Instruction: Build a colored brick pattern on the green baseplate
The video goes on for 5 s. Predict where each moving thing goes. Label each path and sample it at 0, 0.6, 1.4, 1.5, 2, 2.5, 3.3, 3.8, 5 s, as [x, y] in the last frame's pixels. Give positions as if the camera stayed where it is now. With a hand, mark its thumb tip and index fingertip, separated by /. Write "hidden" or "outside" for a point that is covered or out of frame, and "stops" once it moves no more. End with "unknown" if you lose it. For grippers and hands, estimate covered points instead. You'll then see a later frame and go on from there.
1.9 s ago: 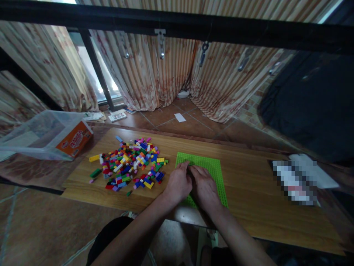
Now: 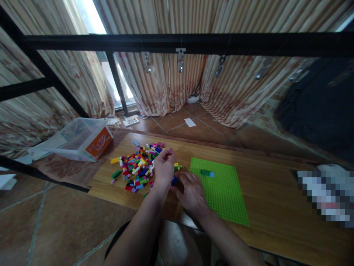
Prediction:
yellow brick: [176, 165] [174, 165] [188, 160] [200, 161] [218, 175] [218, 175] [217, 175] [216, 175] hidden
left hand: [176, 156]/[173, 150] [172, 154]/[169, 149] [178, 155]/[176, 152] [183, 159]/[183, 155] [202, 175]/[205, 172] [202, 177]/[203, 171] [203, 179]/[203, 172] [210, 186]/[213, 174] [216, 187]/[217, 176]
right hand: [174, 187]/[174, 177] [175, 167]/[174, 160] [192, 163]/[188, 159] [204, 164]/[200, 160] [221, 176]/[217, 175] [219, 177]/[215, 173] [218, 177]/[215, 175] stops

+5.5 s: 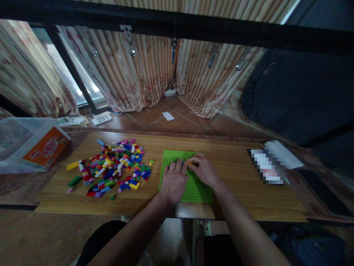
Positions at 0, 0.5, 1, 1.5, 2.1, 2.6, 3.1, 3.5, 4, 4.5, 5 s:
left hand: [187, 176]/[187, 165] [187, 178]/[187, 165] [188, 178]/[189, 166] [188, 178]/[190, 166] [188, 178]/[188, 165] [187, 177]/[187, 164] [187, 176]/[186, 164] [188, 176]/[187, 165] [184, 178]/[182, 161] [173, 170]/[171, 155] [175, 173]/[175, 157]
right hand: [188, 165]/[185, 163] [194, 162]/[190, 161] [194, 164]/[190, 161] [194, 165]/[191, 162] [193, 163]/[193, 160] [193, 163]/[192, 160] [193, 163]/[191, 158] [194, 163]/[190, 158] [196, 162]/[192, 160] [192, 165]/[189, 162] [187, 166]/[184, 164]

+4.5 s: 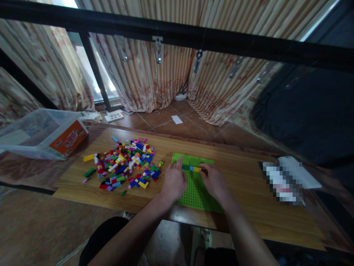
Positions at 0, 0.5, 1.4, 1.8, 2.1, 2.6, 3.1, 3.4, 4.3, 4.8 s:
left hand: [182, 173]/[182, 158] [184, 176]/[185, 160] [184, 174]/[182, 160] [185, 172]/[184, 161] [187, 175]/[185, 162] [189, 178]/[189, 167] stops

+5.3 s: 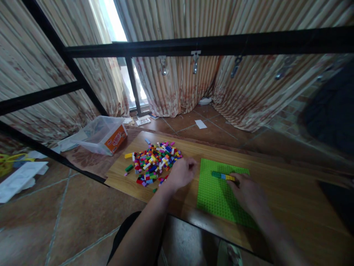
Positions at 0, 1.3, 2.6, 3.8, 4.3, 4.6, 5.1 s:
dark blue brick: hidden [200, 171] [217, 178] stops
left hand: [195, 169]/[200, 170] [203, 170]/[204, 166] [211, 180]/[215, 178] [213, 181]/[217, 177] [211, 180]/[215, 175] [209, 179]/[212, 174] [212, 179]/[212, 182]
right hand: [230, 180]/[229, 176] [226, 176]/[224, 168] [219, 182]/[216, 173] [219, 185]/[215, 177] [217, 184]/[214, 177] [222, 180]/[218, 179] [220, 179]/[217, 184]

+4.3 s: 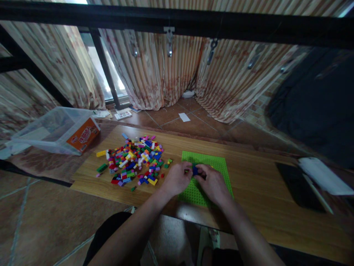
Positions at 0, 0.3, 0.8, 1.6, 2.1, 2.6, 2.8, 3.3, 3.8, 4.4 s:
left hand: [191, 172]/[195, 167] [189, 172]/[192, 166] [192, 171]/[192, 174] [190, 171]/[192, 172] [190, 171]/[192, 172] [189, 172]/[192, 176] [189, 172]/[193, 176] [189, 172]/[191, 175] [189, 173]/[191, 174] [190, 166]/[190, 171]
right hand: [197, 176]/[194, 169] [201, 171]/[198, 170] [199, 170]/[197, 175] [199, 169]/[195, 172] [199, 169]/[195, 173] [200, 172]/[197, 177] [199, 173]/[196, 177] [198, 173]/[195, 177] [199, 174]/[194, 177] [199, 167]/[196, 169]

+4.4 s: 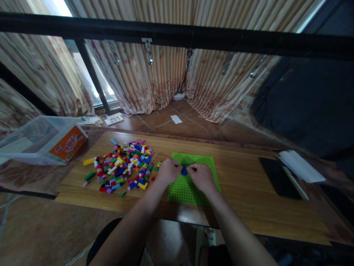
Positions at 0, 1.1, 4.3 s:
left hand: [180, 168]/[180, 173] [180, 168]/[181, 171] [105, 142]/[113, 143]
right hand: [188, 168]/[186, 170] [187, 168]/[185, 172] [117, 153]/[115, 152]

